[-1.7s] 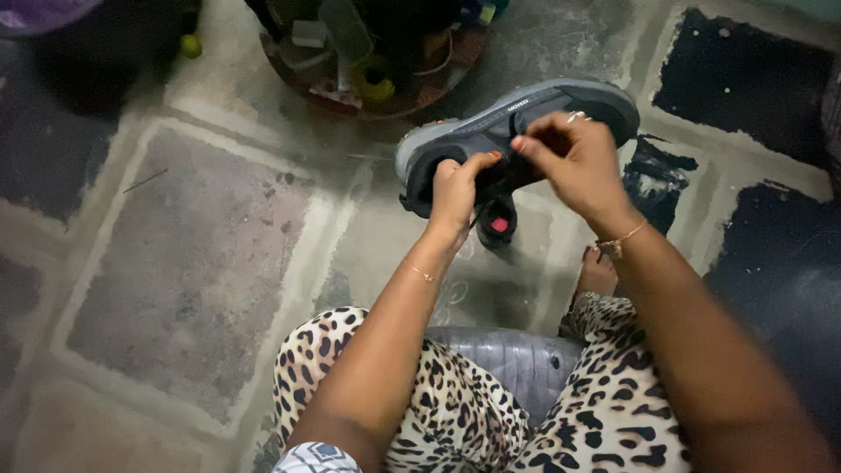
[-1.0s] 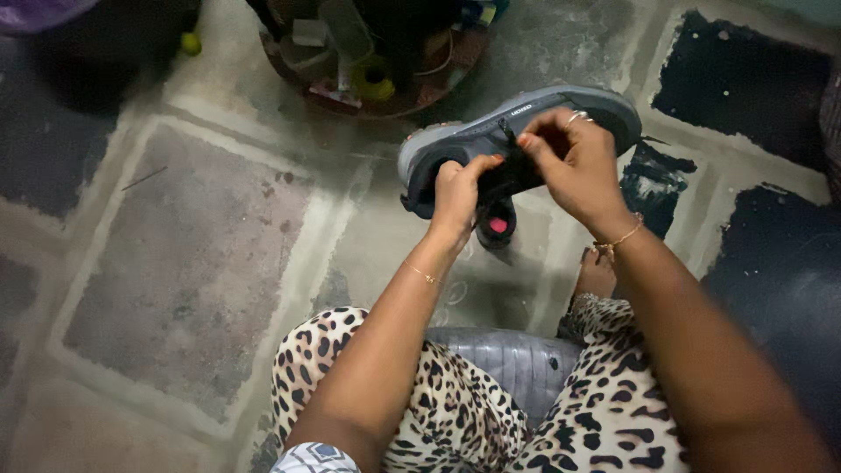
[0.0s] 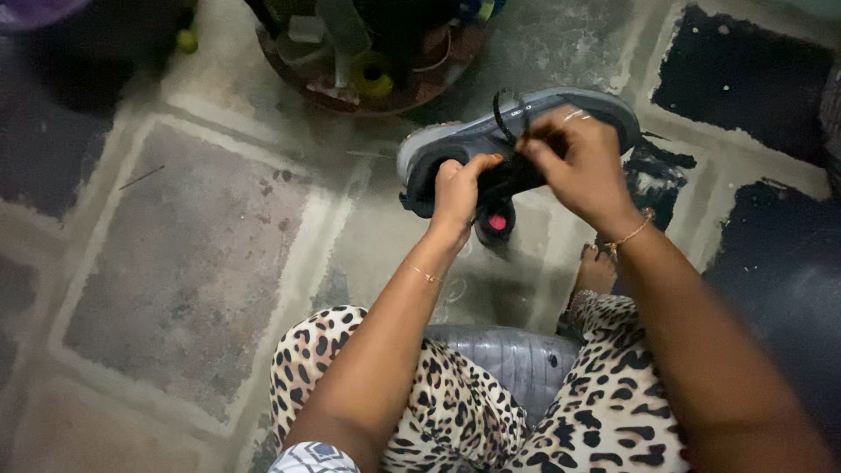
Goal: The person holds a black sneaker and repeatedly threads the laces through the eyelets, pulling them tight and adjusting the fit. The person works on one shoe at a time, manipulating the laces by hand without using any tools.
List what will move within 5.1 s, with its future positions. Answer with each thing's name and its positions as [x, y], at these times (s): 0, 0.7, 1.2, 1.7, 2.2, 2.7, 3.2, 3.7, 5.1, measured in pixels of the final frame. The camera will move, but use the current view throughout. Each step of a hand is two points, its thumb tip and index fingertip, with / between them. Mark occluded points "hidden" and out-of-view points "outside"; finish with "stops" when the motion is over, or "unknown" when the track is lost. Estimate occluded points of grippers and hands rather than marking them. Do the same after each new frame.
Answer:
black sneaker with grey sole: [516, 148] [516, 149] [516, 150] [519, 157] [524, 162] [516, 150] [511, 148] [509, 138] [535, 145]
black shoelace: [514, 130] [538, 126] [511, 148] [540, 119] [535, 157] [525, 153] [516, 152] [513, 146] [528, 152]
left hand: [491, 158]/[498, 168] [493, 157]/[505, 168] [492, 160]/[503, 165] [498, 163]/[507, 176] [506, 166]/[500, 193] [492, 160]/[501, 168] [482, 156]/[487, 166] [468, 147]/[482, 156] [515, 174]/[487, 141]
right hand: [527, 143]/[526, 134] [554, 109]/[559, 110] [517, 159]/[525, 146] [585, 93]/[592, 93] [564, 113]/[558, 93] [556, 134]/[577, 85] [545, 167]/[566, 95] [541, 159]/[572, 81] [556, 146]/[603, 97]

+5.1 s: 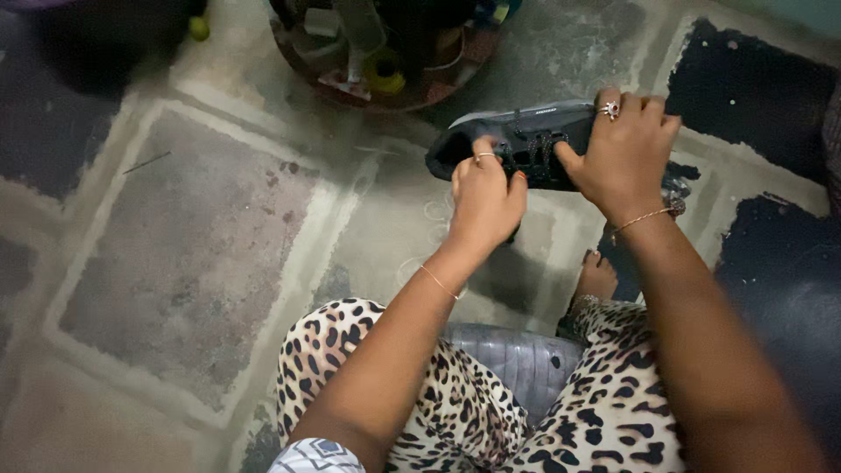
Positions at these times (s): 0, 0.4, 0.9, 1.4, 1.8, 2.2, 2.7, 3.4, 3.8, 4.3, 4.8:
black sneaker with grey sole: [541, 146] [546, 139] [545, 137] [535, 131] [503, 150] [488, 160] [493, 170] stops
black shoelace: [534, 152] [539, 142] [538, 138] [529, 135] [494, 162] [483, 172] [470, 172] [470, 171] [478, 169] [464, 163] [467, 165]
left hand: [520, 173]/[494, 140] [551, 186]/[507, 120] [529, 163]/[470, 127] [511, 155]/[518, 122] [478, 148]/[470, 128] [467, 153]/[450, 127] [466, 160]/[446, 130] [463, 159]/[452, 137] [472, 156]/[456, 134] [477, 155]/[459, 128] [482, 156]/[461, 131]
right hand: [561, 147]/[610, 100] [574, 140]/[618, 99] [570, 139]/[616, 102] [564, 141]/[614, 95] [517, 161]/[557, 109] [500, 168]/[522, 119] [466, 185]/[478, 165] [474, 181]/[477, 162] [476, 180]/[482, 170] [483, 173]/[492, 161] [484, 172]/[493, 166]

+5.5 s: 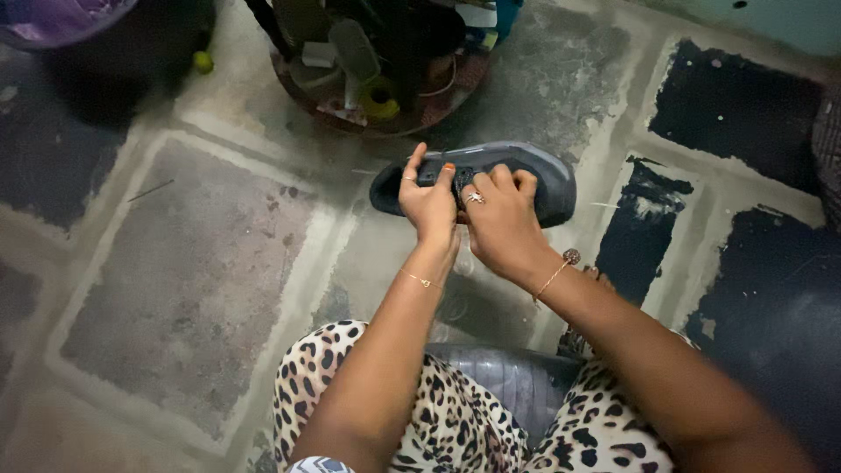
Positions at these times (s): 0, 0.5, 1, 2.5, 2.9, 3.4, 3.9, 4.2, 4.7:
black sneaker with grey sole: [473, 184] [478, 187] [475, 185] [465, 168] [472, 171] [469, 171] [456, 166] [447, 162] [461, 164]
black shoelace: [461, 181] [472, 188] [470, 191] [473, 175] [473, 179] [464, 176] [459, 179] [450, 181] [478, 178]
left hand: [451, 169]/[426, 146] [462, 173]/[444, 151] [467, 179]/[446, 152] [465, 172]/[446, 135] [462, 162]/[445, 139] [460, 165]/[439, 128] [455, 163]/[430, 117] [442, 155]/[410, 110] [470, 161]/[443, 123]
right hand: [466, 218]/[469, 201] [468, 211]/[484, 187] [477, 201]/[471, 189] [472, 194]/[478, 190] [470, 201]/[476, 192] [467, 205]/[467, 196] [458, 212]/[463, 210] [453, 236]/[453, 231] [478, 194]/[489, 191]

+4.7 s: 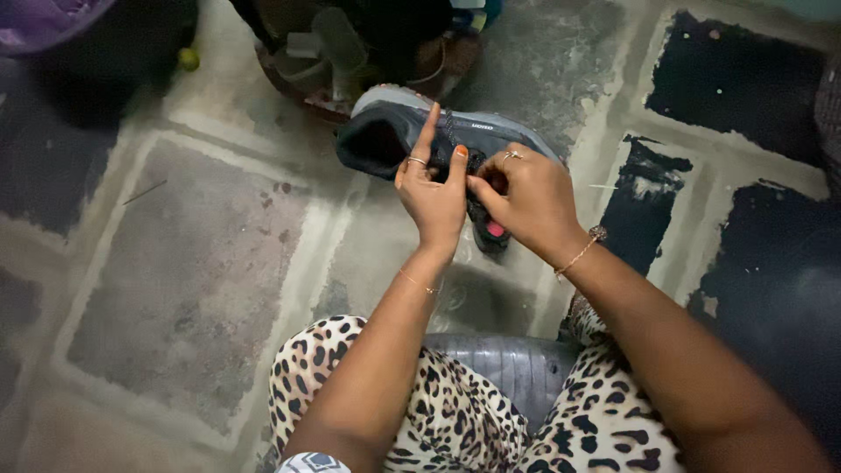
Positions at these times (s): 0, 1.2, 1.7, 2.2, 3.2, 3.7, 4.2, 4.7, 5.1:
black sneaker with grey sole: [455, 151] [436, 145] [448, 146] [459, 156] [432, 146] [473, 162] [451, 156] [418, 152] [418, 143]
black shoelace: [473, 166] [448, 174] [457, 169] [467, 169] [445, 174] [480, 174] [461, 183] [430, 183] [429, 180]
left hand: [464, 148]/[434, 109] [433, 144]/[391, 96] [447, 146]/[407, 101] [460, 154]/[427, 107] [427, 142]/[384, 94] [475, 159]/[452, 112] [452, 154]/[419, 101] [410, 140]/[361, 91] [406, 134]/[358, 89]
right hand: [474, 182]/[485, 178] [453, 239]/[466, 231] [460, 195]/[466, 180] [468, 190]/[470, 184] [456, 225]/[461, 218] [474, 184]/[485, 183] [462, 212]/[474, 207] [451, 265]/[461, 261] [457, 248]/[472, 245]

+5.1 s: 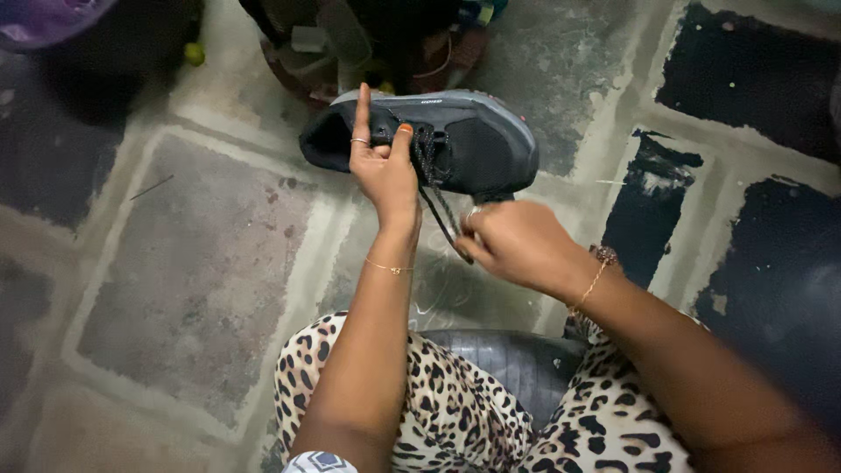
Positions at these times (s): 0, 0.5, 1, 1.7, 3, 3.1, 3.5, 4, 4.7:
black sneaker with grey sole: [422, 139] [475, 159] [474, 158] [475, 166] [462, 149] [463, 147] [465, 149] [464, 155] [463, 157]
black shoelace: [432, 176] [482, 171] [476, 183] [471, 178] [455, 159] [455, 159] [460, 155] stops
left hand: [410, 130]/[361, 85] [472, 153]/[447, 107] [470, 153]/[442, 105] [458, 148]/[430, 107] [422, 143]/[412, 117] [421, 142]/[415, 117] [422, 146]/[420, 129] [427, 142]/[437, 130] [429, 145]/[436, 136]
right hand: [460, 244]/[475, 242] [475, 189]/[497, 187] [477, 195]/[496, 195] [462, 233]/[483, 231] [487, 196]/[502, 189] [494, 186]/[507, 176] [492, 178]/[494, 160] [488, 187]/[482, 154] [497, 177]/[479, 151]

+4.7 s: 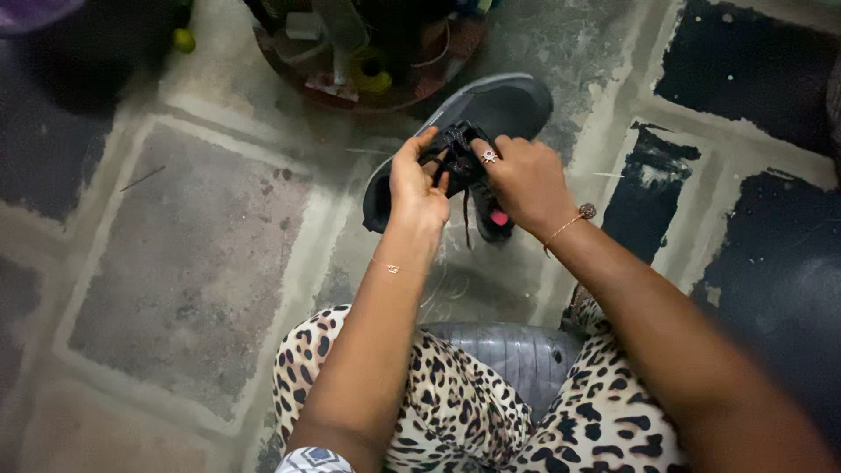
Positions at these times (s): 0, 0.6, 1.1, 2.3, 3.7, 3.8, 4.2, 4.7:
black sneaker with grey sole: [459, 148] [479, 150] [500, 150] [501, 155] [498, 160] [500, 159] [511, 187] [502, 181]
black shoelace: [459, 151] [489, 154] [497, 155] [506, 155] [499, 156] [510, 163] [515, 178] [503, 171]
left hand: [424, 137]/[431, 128] [481, 138]/[480, 124] [484, 195]/[471, 113] [493, 172]/[487, 132] [490, 179]/[470, 156] [492, 183]/[470, 156] [498, 208]/[481, 167] [500, 195]/[469, 156]
right hand: [493, 168]/[475, 142] [507, 180]/[514, 157] [524, 174]/[529, 154] [525, 175]/[534, 150] [520, 171]/[528, 154] [564, 198]/[566, 169] [542, 117]/[518, 95] [531, 155]/[523, 141]

